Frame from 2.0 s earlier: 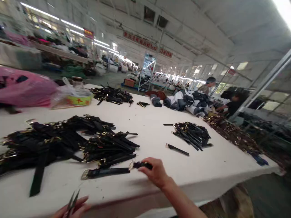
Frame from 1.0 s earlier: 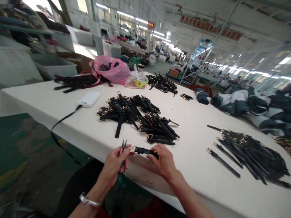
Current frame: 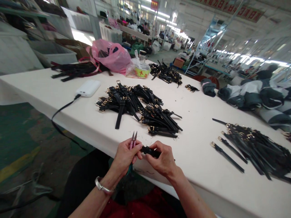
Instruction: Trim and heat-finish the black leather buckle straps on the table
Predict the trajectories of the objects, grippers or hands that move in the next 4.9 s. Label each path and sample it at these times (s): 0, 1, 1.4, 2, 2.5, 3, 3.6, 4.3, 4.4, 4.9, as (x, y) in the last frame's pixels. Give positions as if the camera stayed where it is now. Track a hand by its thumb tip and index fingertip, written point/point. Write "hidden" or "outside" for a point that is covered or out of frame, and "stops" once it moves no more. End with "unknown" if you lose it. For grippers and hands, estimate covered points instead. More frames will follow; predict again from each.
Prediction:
small thread snips: (133, 142) (135, 138) (137, 139) (138, 138) (139, 138) (138, 139) (138, 138) (133, 140) (129, 143) (142, 155)
black leather buckle strap: (152, 153) (152, 147) (154, 149) stops
left hand: (144, 144)/(141, 145) (145, 141)/(142, 140) (145, 144)/(143, 142) (144, 144)/(143, 144) (144, 144)/(143, 144) (143, 143)/(142, 144) (141, 142)/(142, 143) (140, 141)/(139, 137) (136, 143)/(136, 138) (138, 160)/(143, 151)
right hand: (149, 155)/(150, 152) (145, 149)/(148, 149) (151, 150)/(149, 149) (149, 151)/(151, 151) (149, 152)/(148, 150) (151, 152)/(152, 151) (148, 149)/(147, 149) (149, 143)/(149, 146) stops

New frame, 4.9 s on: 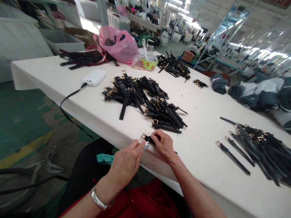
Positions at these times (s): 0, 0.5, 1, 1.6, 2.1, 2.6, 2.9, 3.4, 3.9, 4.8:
small thread snips: (144, 147) (144, 146) (147, 146) (148, 148) (138, 145) (139, 144) stops
left hand: (141, 151)/(146, 143) (140, 152)/(145, 145) (143, 150)/(146, 142) (145, 150)/(147, 149) (136, 149)/(139, 145) (134, 148)/(141, 142) (135, 146)/(140, 142) stops
right hand: (153, 136)/(152, 139) (150, 143)/(148, 141) (153, 139)/(153, 142) (152, 140)/(152, 143) (150, 140)/(150, 141) (150, 142)/(149, 143) (150, 140)/(150, 143) (155, 136)/(154, 140) (152, 145)/(152, 144) (149, 140)/(148, 143)

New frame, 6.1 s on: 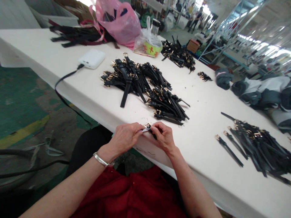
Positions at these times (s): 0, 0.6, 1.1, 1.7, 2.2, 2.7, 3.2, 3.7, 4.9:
small thread snips: (145, 130) (146, 125) (144, 131) (146, 133) (133, 127) (134, 128) (149, 120) (150, 119) (148, 120)
black leather buckle strap: (156, 134) (159, 139) (158, 138) (161, 144) (227, 140) (240, 151) stops
black leather buckle strap: (169, 120) (169, 120) (169, 120) (169, 120) (169, 120) (169, 119) (164, 138) (163, 135) (159, 132)
left hand: (142, 132)/(145, 131) (150, 126)/(151, 126) (148, 134)/(145, 135) (152, 140)/(145, 142) (140, 129)/(141, 124) (141, 131)/(141, 128) (155, 126)/(156, 124) (157, 126)/(154, 127) (148, 121)/(147, 124)
right hand: (152, 128)/(151, 131) (157, 142)/(159, 135) (154, 140)/(154, 134) (150, 146)/(149, 138) (218, 138)/(221, 133) (161, 120)/(159, 115) (157, 133)/(156, 133) (160, 135)/(157, 133) (154, 130)/(153, 129)

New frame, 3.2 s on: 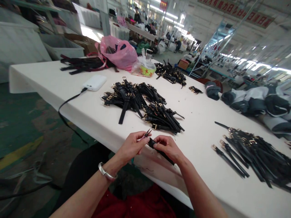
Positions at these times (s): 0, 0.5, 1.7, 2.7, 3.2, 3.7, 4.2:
small thread snips: (145, 135) (146, 134) (145, 135) (149, 146) (150, 147) (150, 148) (144, 142)
black leather buckle strap: (161, 151) (160, 148) (157, 146) (158, 145) (158, 144) (158, 144) (156, 145)
left hand: (152, 140)/(153, 138) (153, 140)/(151, 141) (145, 136)/(145, 139) (146, 150)/(148, 149) (145, 152)/(148, 147) (144, 153)/(149, 150) (141, 147)/(142, 144)
right hand: (154, 147)/(153, 147) (157, 148)/(154, 147) (151, 145)/(150, 143) (154, 140)/(154, 145) (154, 141)/(154, 145) (153, 142)/(153, 145) (152, 139)/(152, 142)

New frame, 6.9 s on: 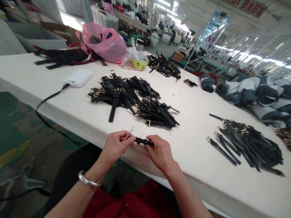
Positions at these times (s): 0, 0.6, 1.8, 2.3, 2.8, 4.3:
small thread snips: (128, 135) (139, 151) (145, 163) (142, 161) hidden (144, 156)
black leather buckle strap: (147, 142) (157, 139) (152, 141) (152, 140) (152, 139) (155, 139)
left hand: (137, 137)/(134, 141) (140, 154)/(144, 153) (142, 167)/(136, 175) (145, 166)/(147, 172) unknown
right hand: (149, 147)/(146, 141) (158, 130)/(158, 131) (151, 132)/(150, 133) (151, 132)/(151, 132) (152, 129)/(152, 130) (161, 128)/(161, 127)

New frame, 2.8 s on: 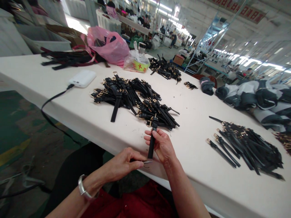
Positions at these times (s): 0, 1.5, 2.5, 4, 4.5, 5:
small thread snips: hidden (145, 155) (143, 157) hidden hidden (126, 138)
black leather buckle strap: (153, 139) (155, 139) (155, 139) hidden hidden (143, 155)
right hand: (153, 129)/(152, 130) (161, 128)/(161, 128) (161, 130)/(160, 129) unknown

